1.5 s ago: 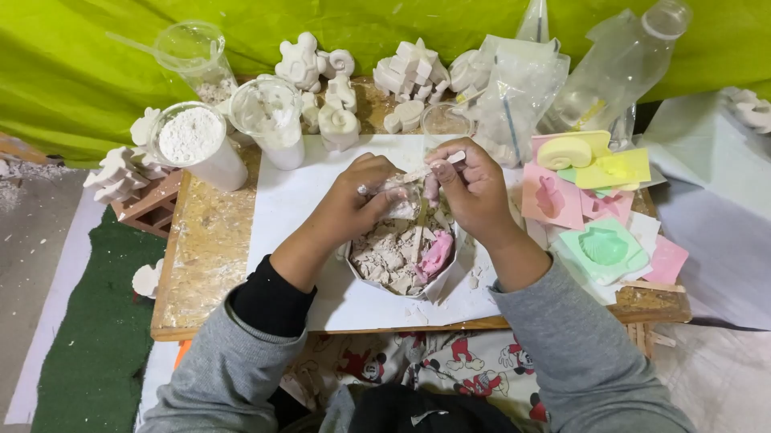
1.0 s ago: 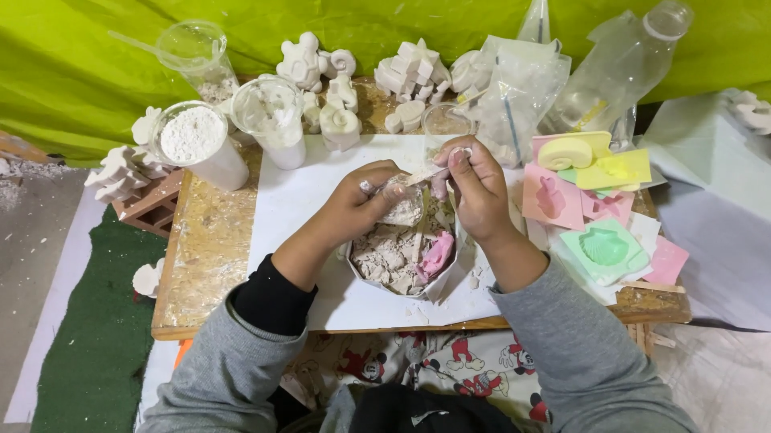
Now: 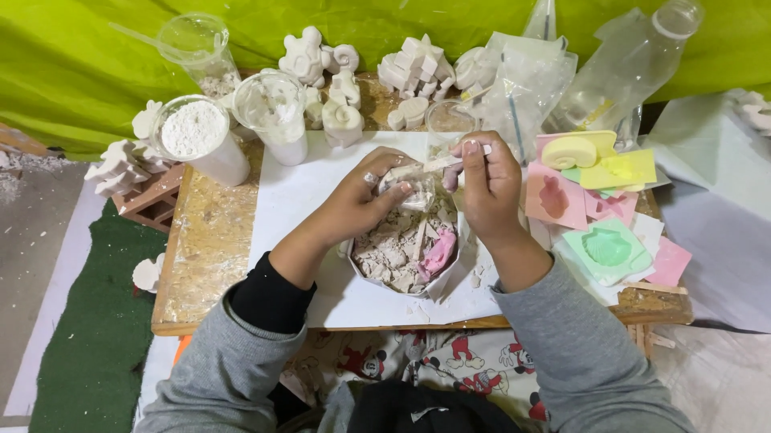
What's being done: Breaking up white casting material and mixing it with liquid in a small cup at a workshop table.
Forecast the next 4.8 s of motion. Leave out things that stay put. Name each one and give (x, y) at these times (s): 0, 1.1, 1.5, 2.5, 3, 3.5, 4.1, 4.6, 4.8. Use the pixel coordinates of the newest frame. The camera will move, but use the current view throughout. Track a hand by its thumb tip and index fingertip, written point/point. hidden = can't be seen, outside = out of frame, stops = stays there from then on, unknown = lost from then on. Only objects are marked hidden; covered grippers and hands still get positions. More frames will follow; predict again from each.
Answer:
small clear plastic cup: (408, 189) (403, 181) (394, 188) (395, 186) (405, 184) (402, 189) (399, 193) (385, 183) (383, 179)
left hand: (409, 181)/(416, 165) (396, 170)/(400, 156) (398, 169)/(395, 163) (406, 185)/(394, 155) (398, 179)/(400, 155) (401, 181)/(404, 161) (389, 173)/(396, 163) (391, 183)/(387, 158) (386, 177)/(388, 156)
right hand: (477, 143)/(457, 156) (478, 143)/(465, 142) (452, 152)/(454, 153) (464, 135)/(469, 141) (432, 163)/(453, 148) (429, 166)/(454, 155) (424, 168)/(431, 166) (440, 160)/(450, 154) (429, 161)/(435, 160)

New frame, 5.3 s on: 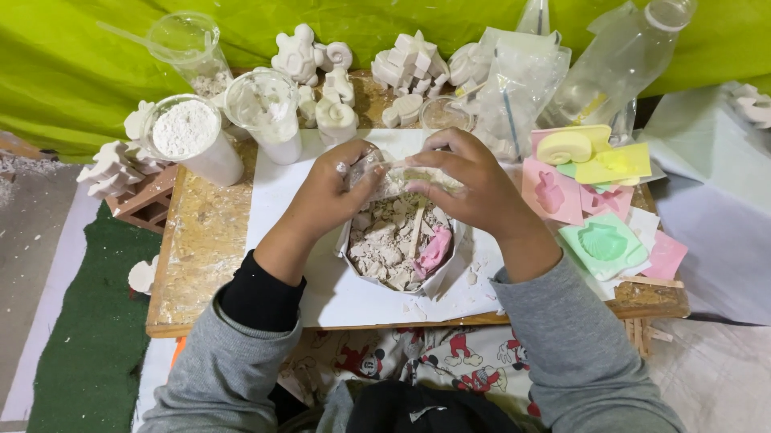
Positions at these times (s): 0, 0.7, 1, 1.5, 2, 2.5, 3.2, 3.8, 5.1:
small clear plastic cup: (376, 177) (377, 174) (380, 179) stops
left hand: (378, 169)/(383, 163) (381, 178)/(382, 157) (379, 183)/(384, 163) (387, 186)/(394, 170) (383, 188)/(397, 180) (377, 167)/(381, 157) (384, 167)/(388, 160) (398, 184)/(393, 163) (399, 188)/(397, 162)
right hand: (408, 182)/(409, 166) (426, 158)/(423, 154) (406, 169)/(417, 156) (412, 170)/(412, 170) (408, 183)/(414, 184) (410, 178)/(408, 171) (413, 177)/(398, 176) (421, 180)/(398, 169) (410, 180)/(408, 165)

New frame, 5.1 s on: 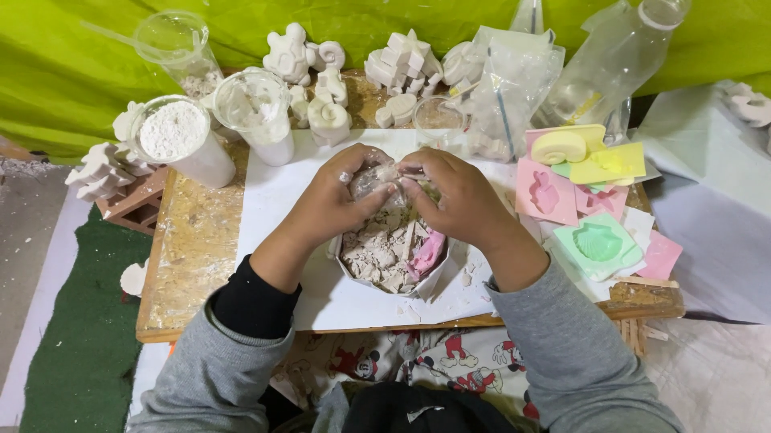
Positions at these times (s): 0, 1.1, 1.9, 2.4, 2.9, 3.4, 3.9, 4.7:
small clear plastic cup: (377, 184) (381, 189) (371, 182) (369, 201) (376, 204) (362, 190) (368, 193) (364, 202)
left hand: (392, 190)/(389, 163) (383, 180)/(385, 168) (363, 167)/(367, 157) (353, 158)/(369, 175) (366, 168)/(374, 180) (325, 146)/(358, 165) (342, 145)/(367, 167) (331, 147)/(359, 176)
right hand: (403, 182)/(401, 167) (406, 175)/(401, 159) (405, 181)/(398, 172) (406, 194)/(398, 189) (417, 197)/(407, 191) (409, 197)/(396, 187) (402, 218)/(386, 210) (405, 192)/(401, 184)

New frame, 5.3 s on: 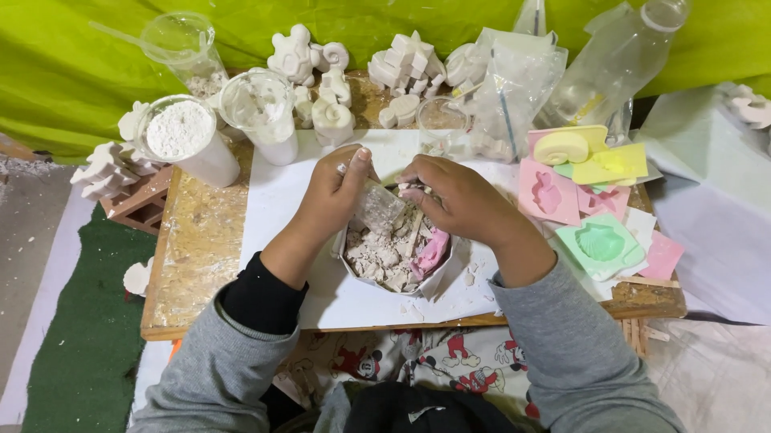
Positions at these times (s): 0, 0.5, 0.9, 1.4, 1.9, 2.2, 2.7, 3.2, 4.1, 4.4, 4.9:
left hand: (362, 147)/(376, 184) (366, 148)/(379, 179) (364, 144)/(373, 175) (391, 186)/(386, 173) (399, 197)/(398, 186) (401, 201)/(401, 190) (404, 196)/(401, 184) (396, 209)/(402, 186) (397, 192)/(401, 185) (378, 159)/(379, 170) (352, 164)/(364, 190)
right hand: (407, 190)/(404, 186) (403, 195)/(409, 194) (403, 195)/(400, 190) (423, 200)/(408, 185) (416, 197)/(410, 186) (419, 199)/(415, 191) (421, 205)/(410, 188) (418, 202)/(406, 190) (417, 196)/(411, 190) (416, 203)/(407, 201) (415, 210)/(404, 206)

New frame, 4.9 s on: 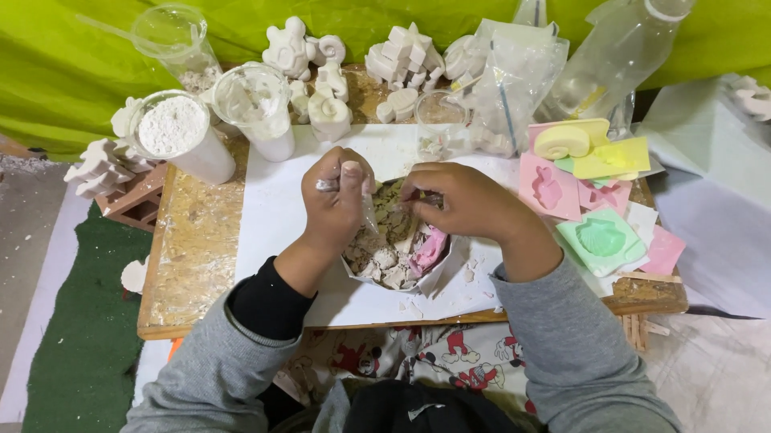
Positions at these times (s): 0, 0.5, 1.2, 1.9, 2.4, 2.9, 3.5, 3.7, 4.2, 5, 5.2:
small clear plastic cup: (363, 210) (380, 205) (384, 204) (387, 205) (412, 203) (412, 208) (415, 207) (415, 209) (412, 193) (383, 176) (388, 177)
plaster-coated wooden stick: (419, 198) (441, 185) (467, 169) (491, 206) stops
left hand: (348, 161)/(361, 187) (378, 161)/(361, 164) (391, 182)/(364, 178) (411, 259)/(391, 187) (421, 233)/(402, 161) (421, 237)/(409, 162) (423, 233)/(402, 148) (423, 238)/(403, 149) (425, 213)/(405, 145) (377, 168)/(383, 149) (380, 186)/(387, 155)
right hand: (413, 206)/(402, 202) (418, 194)/(405, 198) (464, 171)/(458, 174) (393, 214)/(379, 208) (418, 161)/(392, 202) (418, 168)/(392, 210) (425, 163)/(401, 209) (417, 166)/(405, 220) (428, 183)/(411, 160) (385, 188)/(394, 157) (391, 181)/(388, 158)

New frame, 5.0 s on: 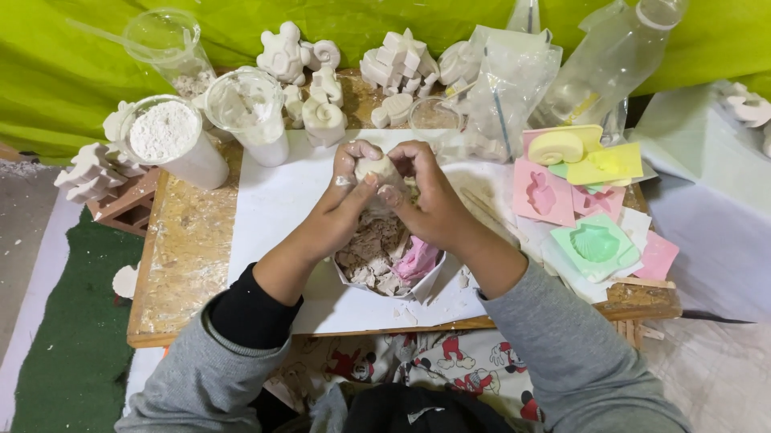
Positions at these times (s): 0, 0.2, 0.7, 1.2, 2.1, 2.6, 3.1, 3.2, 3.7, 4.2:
small clear plastic cup: (378, 180) (384, 181) (391, 188) (394, 194) (379, 197) (382, 201) (383, 203) (385, 203) (389, 193) (383, 187)
left hand: (372, 172)/(378, 153) (376, 190)/(382, 159) (397, 199)/(396, 148) (393, 208)/(404, 151) (396, 201)/(394, 176) (404, 209)/(397, 181) (405, 223)/(396, 177) (403, 223)/(384, 155) (390, 208)/(387, 158) (385, 192)/(390, 148)
right hand: (381, 193)/(389, 161) (387, 186)/(384, 162) (400, 180)/(378, 176) (402, 194)/(383, 178) (404, 188)/(378, 174) (403, 187)/(378, 182) (396, 204)/(377, 183) (395, 206)/(372, 178) (396, 196)/(387, 158) (398, 204)/(396, 146)

